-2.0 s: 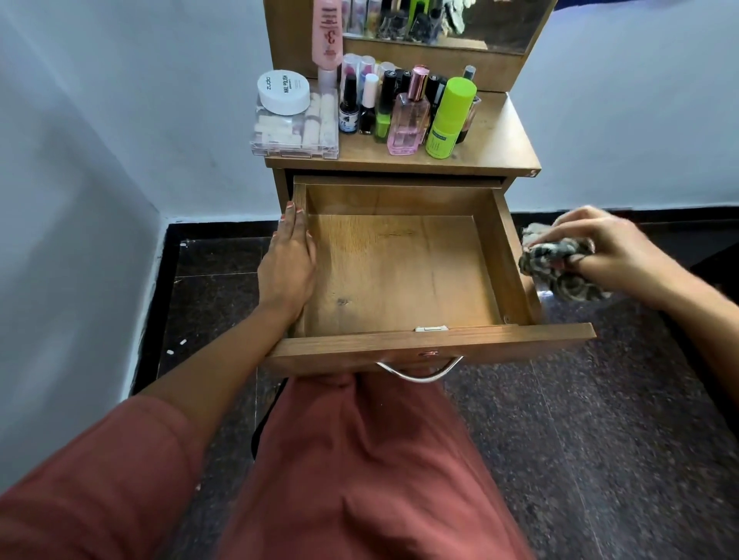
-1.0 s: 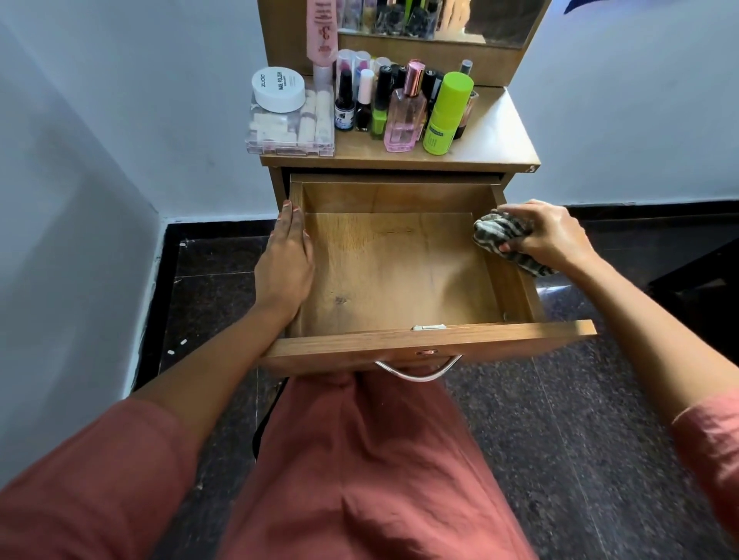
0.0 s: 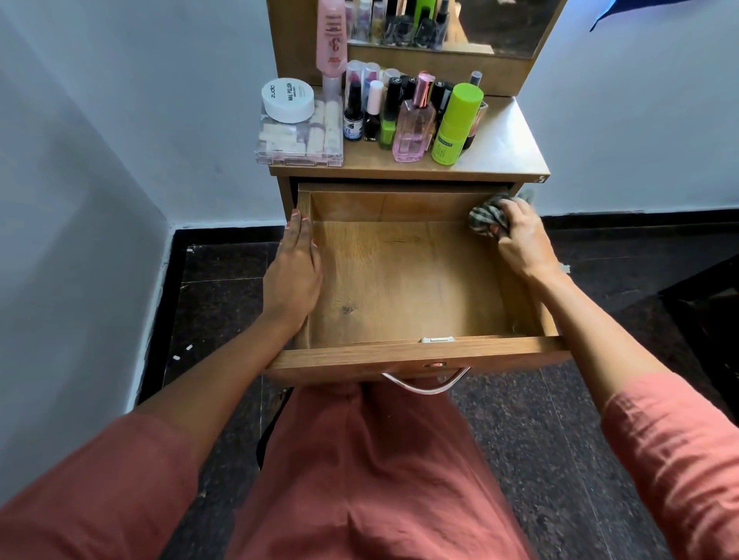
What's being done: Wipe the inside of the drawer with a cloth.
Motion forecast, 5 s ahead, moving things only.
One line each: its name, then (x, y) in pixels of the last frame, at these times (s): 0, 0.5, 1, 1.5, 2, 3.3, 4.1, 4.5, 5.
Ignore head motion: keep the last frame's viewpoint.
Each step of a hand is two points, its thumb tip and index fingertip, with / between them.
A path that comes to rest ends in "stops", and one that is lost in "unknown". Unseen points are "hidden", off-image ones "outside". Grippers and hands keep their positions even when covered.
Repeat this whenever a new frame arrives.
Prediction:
green checkered cloth: (490, 216) (490, 225) (490, 219) (496, 196) (413, 198) (388, 201) (316, 211) (369, 216) (408, 248)
right hand: (498, 229)/(498, 205) (502, 244)/(500, 215) (493, 240)/(483, 222) (496, 204)/(513, 199) (413, 211)/(424, 194) (393, 212)/(399, 187) (334, 217)/(300, 183) (385, 217)/(360, 179) (418, 244)/(407, 215)

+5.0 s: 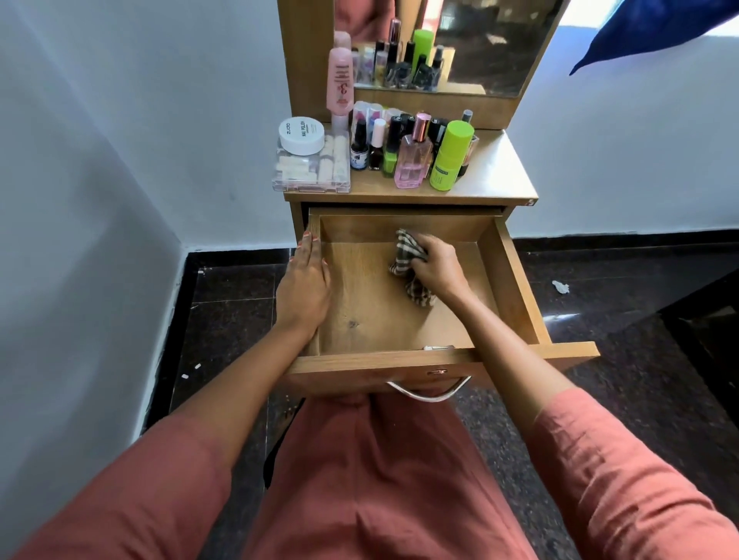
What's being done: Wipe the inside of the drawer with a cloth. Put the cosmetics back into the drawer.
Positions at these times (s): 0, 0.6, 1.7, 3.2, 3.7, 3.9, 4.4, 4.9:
green checkered cloth: (410, 266) (394, 276) (385, 295) (445, 246) (511, 179) (507, 151) (497, 152) (497, 155)
left hand: (323, 259)/(316, 234) (368, 244)/(386, 272) (366, 242)/(370, 268) (433, 207)/(420, 199) (498, 214)/(498, 194) (524, 196)/(509, 174) (518, 199)/(508, 182) (472, 220)/(465, 198)
right hand: (420, 262)/(409, 236) (396, 283)/(395, 241) (384, 269)/(382, 255) (451, 236)/(467, 189) (517, 174)/(521, 140) (512, 151)/(512, 121) (493, 151)/(501, 129) (509, 170)/(510, 162)

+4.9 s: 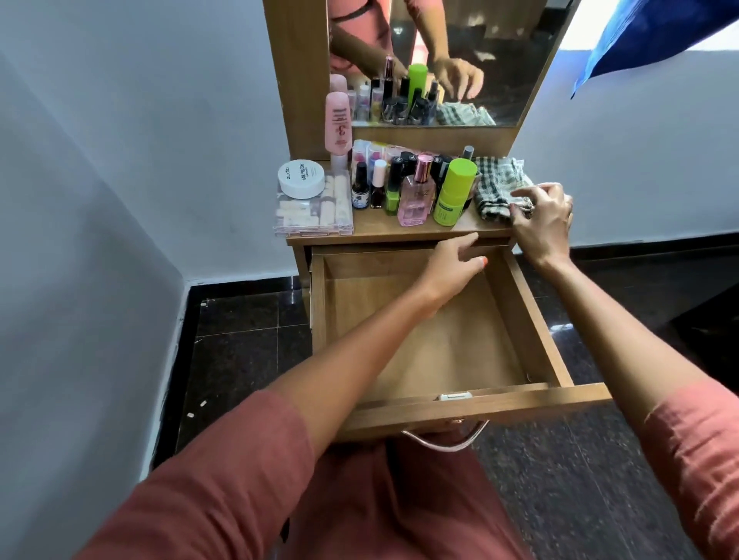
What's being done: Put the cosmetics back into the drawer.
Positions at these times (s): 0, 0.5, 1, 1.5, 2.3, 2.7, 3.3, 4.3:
clear plastic box with white round jar: (314, 203) (314, 203) (314, 205) (314, 207) (342, 294) (380, 321) (377, 327) (370, 323)
left hand: (481, 260)/(472, 235) (335, 239)/(343, 227) (284, 177)/(271, 186) (296, 181)/(285, 190) (321, 265)/(316, 263) (360, 302)/(351, 295) (361, 309)/(350, 298) (361, 337)/(362, 285)
right hand: (515, 203)/(514, 194) (379, 230)/(380, 222) (336, 205)/(345, 217) (334, 211)/(345, 212) (365, 303)/(384, 291) (399, 335)/(412, 315) (389, 339)/(402, 334) (382, 328)/(393, 319)

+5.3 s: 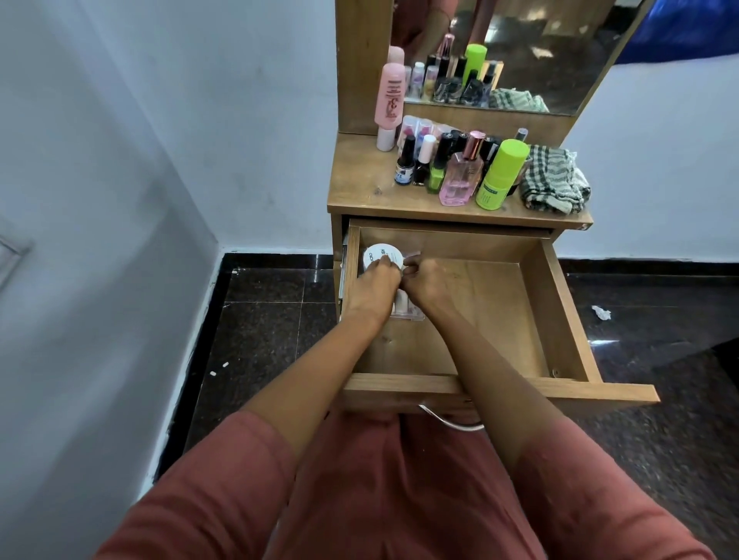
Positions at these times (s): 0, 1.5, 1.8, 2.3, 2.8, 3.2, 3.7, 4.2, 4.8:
pink perfume bottle: (462, 174) (466, 174) (466, 176) (482, 196) (475, 256) (476, 256) (499, 252) (502, 252) (506, 250)
lime green bottle: (502, 174) (503, 175) (501, 175) (512, 199) (509, 268) (518, 260) (525, 253) stops
left hand: (380, 282)/(387, 269) (449, 172)/(450, 149) (460, 173)/(454, 156) (482, 193)/(482, 181) (464, 259)/(472, 246) (473, 264)/(471, 250) (487, 260)/(488, 241) (480, 266)/(483, 259) (478, 258)/(491, 247)
right hand: (409, 278)/(402, 269) (497, 174)/(528, 135) (492, 173)/(512, 141) (506, 196)/(527, 162) (508, 270)/(520, 244) (528, 263)/(536, 240) (531, 260)/(545, 234) (532, 259)/(544, 234) (536, 256)/(548, 231)

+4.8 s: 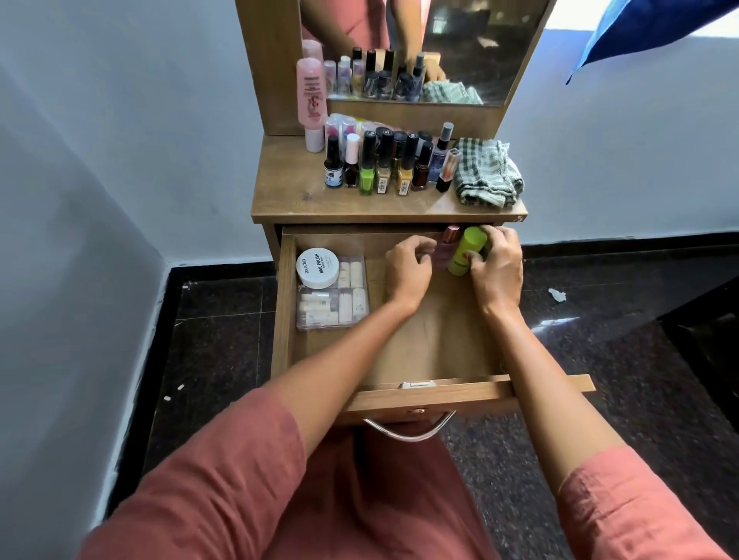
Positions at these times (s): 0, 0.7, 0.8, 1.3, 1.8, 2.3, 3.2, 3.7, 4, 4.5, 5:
pink perfume bottle: (445, 248) (426, 251) stops
lime green bottle: (466, 251) (451, 248) stops
beige nail polish with black cap: (383, 166) (383, 175) (382, 175) (397, 194) (404, 252) (408, 262) stops
yellow nail polish with black cap: (405, 167) (401, 172) (401, 172) (412, 189) (419, 251) (423, 262) stops
dark nail polish with white cap: (351, 162) (351, 162) (351, 162) (351, 162) (351, 162) (351, 162) (351, 162) (351, 162) (348, 161) (358, 159) (383, 214)
green nail polish with black cap: (367, 169) (367, 169) (367, 169) (367, 169) (367, 169) (367, 169) (367, 169) (367, 169) (364, 170) (368, 174) (398, 222)
left hand: (417, 259)/(430, 245) (387, 128)/(393, 123) (388, 125)/(391, 122) (395, 149)/(408, 145) (404, 222)/(416, 216) (409, 248)/(411, 245) (402, 243)/(412, 237) (351, 168)/(360, 146) (341, 139)/(354, 110) (362, 142)/(366, 137) (389, 190)/(395, 177)
right hand: (475, 251)/(485, 225) (409, 146)/(407, 117) (415, 148)/(406, 122) (426, 167)/(415, 149) (438, 231)/(426, 216) (438, 253)/(426, 242) (436, 243)/(426, 233) (389, 163)/(384, 142) (370, 144)/(368, 116) (383, 153)/(376, 139) (408, 194)/(399, 175)

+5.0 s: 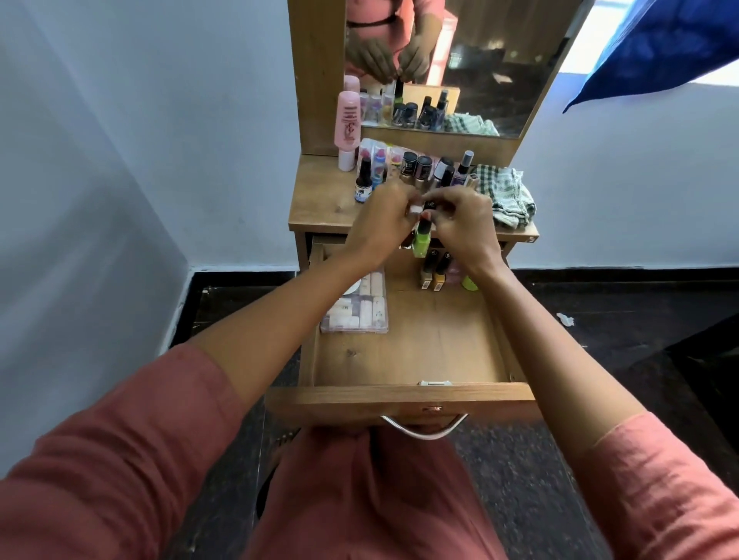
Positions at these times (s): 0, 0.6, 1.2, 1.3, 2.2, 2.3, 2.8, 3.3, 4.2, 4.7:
dark nail polish with white cap: (411, 227) (408, 264) stops
green nail polish with black cap: (423, 236) (418, 274) stops
black nail polish with blue-white label: (364, 185) (364, 185) (364, 185) (364, 185) (365, 173) (365, 171) (365, 182) (369, 196) (391, 269) (399, 279)
pink lip balm tube: (365, 154) (365, 154) (365, 154) (365, 154) (365, 152) (366, 152) (366, 151) (378, 163) (470, 279) (487, 287)
left hand: (416, 207)/(421, 196) (409, 255)/(415, 249) (411, 251)/(414, 250) (410, 252)/(414, 251) (375, 176)/(378, 164) (369, 170)/(368, 147) (362, 167)/(367, 156) (367, 176)/(372, 164) (390, 259)/(393, 246) (405, 268)/(403, 256)
right hand: (432, 212)/(425, 195) (427, 262)/(420, 248) (424, 259)/(419, 249) (427, 261)/(418, 248) (411, 180)/(399, 175) (402, 163)/(390, 155) (373, 150)/(356, 132) (382, 158)/(367, 147) (487, 269)/(473, 257) (502, 282)/(492, 270)

